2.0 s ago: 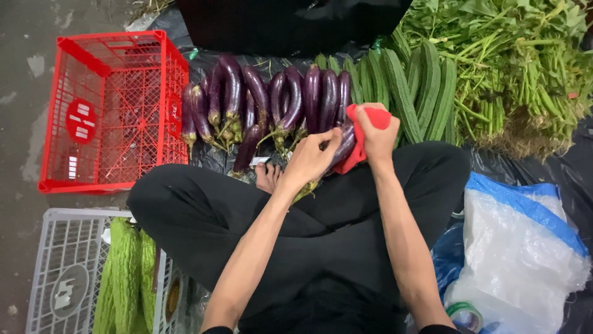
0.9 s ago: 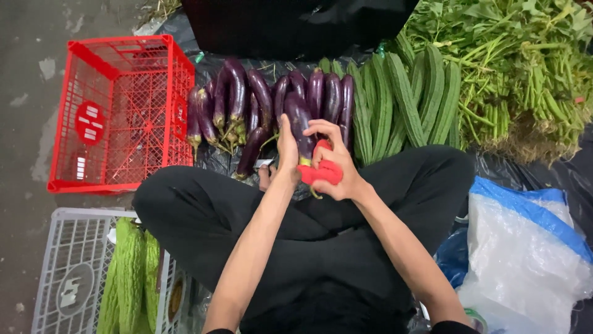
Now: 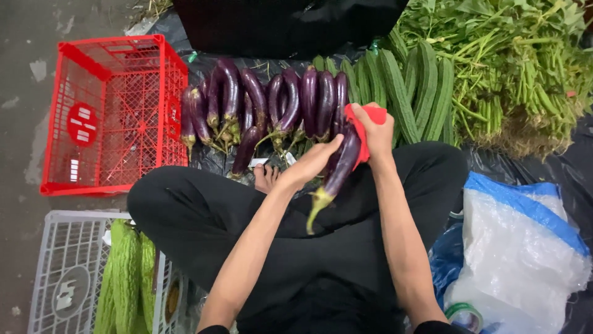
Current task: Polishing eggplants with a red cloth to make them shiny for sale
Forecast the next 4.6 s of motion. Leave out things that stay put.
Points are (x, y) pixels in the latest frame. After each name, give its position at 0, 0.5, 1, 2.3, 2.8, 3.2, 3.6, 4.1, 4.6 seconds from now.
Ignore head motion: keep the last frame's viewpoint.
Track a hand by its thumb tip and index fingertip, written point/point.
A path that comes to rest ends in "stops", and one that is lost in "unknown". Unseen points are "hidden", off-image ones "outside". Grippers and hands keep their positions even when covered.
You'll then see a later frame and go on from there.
red cloth: (364, 126) (357, 123) (319, 167) (360, 135) (355, 125) (337, 132) (319, 156) (344, 129) (358, 123)
long purple eggplant: (340, 165) (328, 161) (305, 141) (335, 165) (328, 153) (318, 136) (314, 134) (328, 149) (332, 155)
left hand: (352, 132)/(348, 146) (326, 129)/(328, 140) (291, 118)/(302, 123) (351, 139)/(336, 145) (331, 121)/(339, 146) (308, 114)/(320, 125) (290, 110)/(308, 112) (321, 123)/(328, 123) (353, 144)/(342, 136)
right hand: (353, 106)/(359, 115) (342, 101)/(348, 111) (301, 183)/(305, 171) (353, 111)/(352, 106) (362, 103)/(364, 103) (333, 122)/(333, 114) (318, 186)/(312, 140) (333, 121)/(344, 116) (345, 110)/(352, 103)

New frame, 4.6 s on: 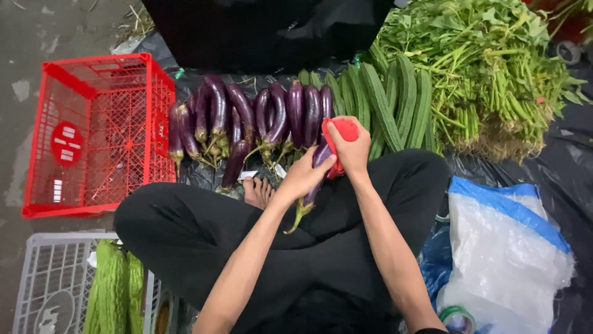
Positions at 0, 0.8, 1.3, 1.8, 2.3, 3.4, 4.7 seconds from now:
red cloth: (340, 137) (308, 159) (341, 141) (327, 141) (321, 152) (326, 152) (306, 143)
long purple eggplant: (318, 169) (300, 154) (317, 169) (308, 159) (309, 160) (312, 155) (301, 157)
left hand: (336, 158)/(326, 150) (293, 133)/(301, 138) (319, 142)/(324, 133) (307, 133)/(309, 127) (302, 140)/(301, 128) (306, 133)/(312, 127) (299, 140)/(304, 138)
right hand: (327, 125)/(333, 119) (297, 161)/(306, 149) (330, 131)/(345, 139) (313, 135)/(329, 137) (308, 146)/(317, 143) (313, 144)/(324, 145) (328, 132)/(315, 129)

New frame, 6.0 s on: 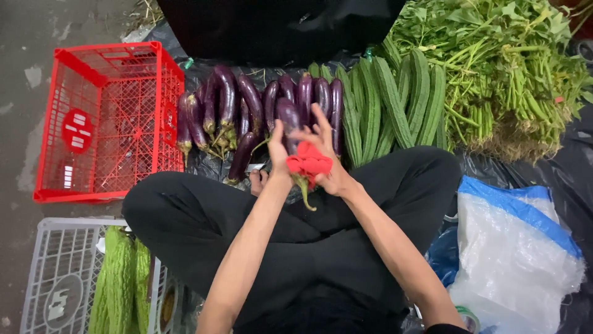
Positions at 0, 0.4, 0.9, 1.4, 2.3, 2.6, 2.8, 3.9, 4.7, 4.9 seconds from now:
red cloth: (309, 162) (308, 163) (347, 136) (358, 137) (312, 148) (310, 157) (314, 154) (321, 137) (352, 116) (329, 122)
long purple eggplant: (293, 139) (292, 140) (326, 165) (329, 168) (261, 127) (260, 135) (264, 136) (261, 131) (247, 136) (259, 135)
left hand: (274, 121)/(294, 124) (276, 123)/(296, 128) (332, 134)/(334, 137) (345, 142)/(342, 142) (255, 113)/(254, 117) (265, 120)/(255, 126) (268, 119)/(261, 126) (255, 114)/(248, 125) (228, 119)/(224, 135) (245, 116)/(236, 131)
right hand: (316, 185)/(292, 132) (292, 173)/(297, 153) (346, 122)/(342, 108) (372, 104)/(354, 118) (320, 178)/(321, 108) (295, 174)/(298, 142) (309, 158)/(306, 151) (321, 138)/(330, 147) (388, 107)/(382, 106) (352, 123)/(346, 121)

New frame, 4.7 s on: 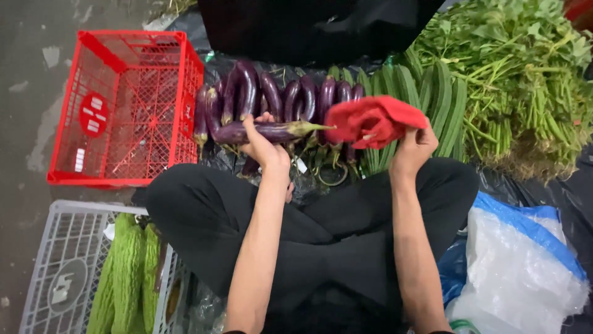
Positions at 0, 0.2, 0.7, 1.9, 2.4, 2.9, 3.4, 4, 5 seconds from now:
red cloth: (373, 122) (352, 125) (345, 173) (342, 170) (348, 162) (346, 164) (405, 158) (393, 136) (339, 150)
long purple eggplant: (264, 133) (276, 132) (277, 125) (110, 276) (142, 261) (148, 270) stops
long purple eggplant: (344, 92) (344, 92) (344, 92) hidden hidden hidden (344, 108) (357, 89) (365, 107)
left hand: (248, 114)/(241, 129) (265, 112)/(254, 127) (271, 104)/(255, 118) (73, 317)/(75, 283) (125, 287)/(131, 274) (116, 248)/(113, 206) (346, 153)/(331, 134) (352, 133)/(350, 128) (328, 141)/(350, 161)
right hand: (411, 115)/(404, 113) (375, 128)/(368, 126) (341, 149)/(336, 134) (348, 144)/(343, 139) (355, 135)/(351, 132) (352, 137)/(349, 128) (468, 127)/(444, 144) (418, 136)/(416, 110) (350, 156)/(358, 137)

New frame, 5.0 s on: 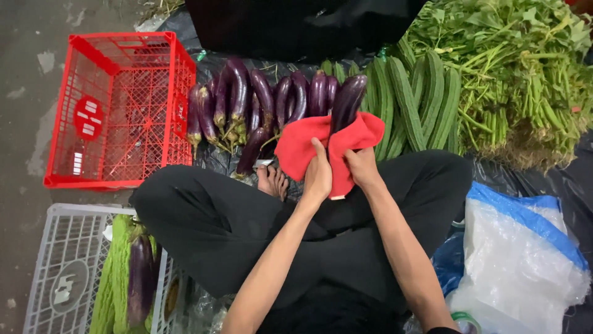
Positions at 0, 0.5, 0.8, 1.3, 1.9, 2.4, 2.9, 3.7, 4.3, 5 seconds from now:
red cloth: (329, 148) (361, 138) (370, 138) (375, 137) (360, 151) (315, 151) (342, 137) (324, 164) (318, 166) (358, 141)
long purple eggplant: (346, 107) (324, 108) (299, 111) (314, 112) (338, 121) (273, 108) (273, 109) (272, 108) (254, 107) (342, 113)
left hand: (314, 141)/(339, 160) (312, 134)/(333, 137) (336, 136)/(313, 139) (337, 134)/(333, 142) (349, 146)/(335, 144) (304, 127)/(299, 138) (307, 128)/(299, 134) (307, 124)/(301, 136) (293, 119)/(290, 132) (341, 151)/(335, 156)
right hand: (341, 154)/(348, 134) (340, 137)/(376, 116) (365, 139)/(372, 121) (379, 147)/(375, 129) (374, 158)/(359, 145) (328, 184)/(326, 140) (364, 137)/(361, 113) (313, 177)/(326, 114) (318, 176)/(319, 158) (388, 125)/(367, 117)

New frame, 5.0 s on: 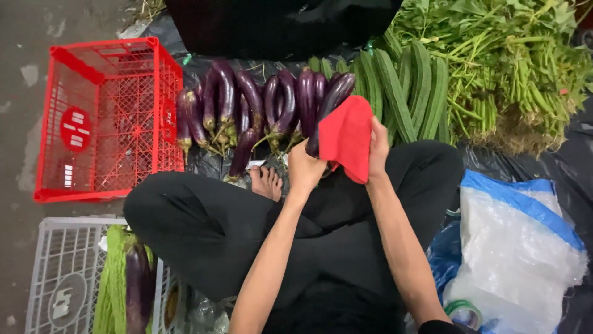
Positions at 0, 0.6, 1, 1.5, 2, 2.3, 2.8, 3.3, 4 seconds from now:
red cloth: (347, 136) (379, 127) (360, 118) (366, 126) (352, 126) (353, 129) (359, 124) (338, 123) (350, 125)
long purple eggplant: (329, 109) (339, 121) (345, 111) (368, 146) (361, 127) (341, 130) (335, 132) (350, 139) (352, 134)
left hand: (331, 148)/(324, 153) (343, 147)/(335, 164) (332, 131)/(335, 171) (341, 143)/(340, 182) (332, 137)/(335, 162) (318, 131)/(335, 152) (316, 130)/(329, 165) (324, 137)/(332, 176) (350, 168)/(336, 157)
right hand: (376, 119)/(355, 112) (396, 107)/(387, 104) (338, 132)/(351, 106) (340, 152)/(351, 113) (344, 132)/(363, 90) (347, 151)/(366, 95) (361, 140)/(349, 102) (411, 121)/(357, 109) (349, 119)/(359, 115)

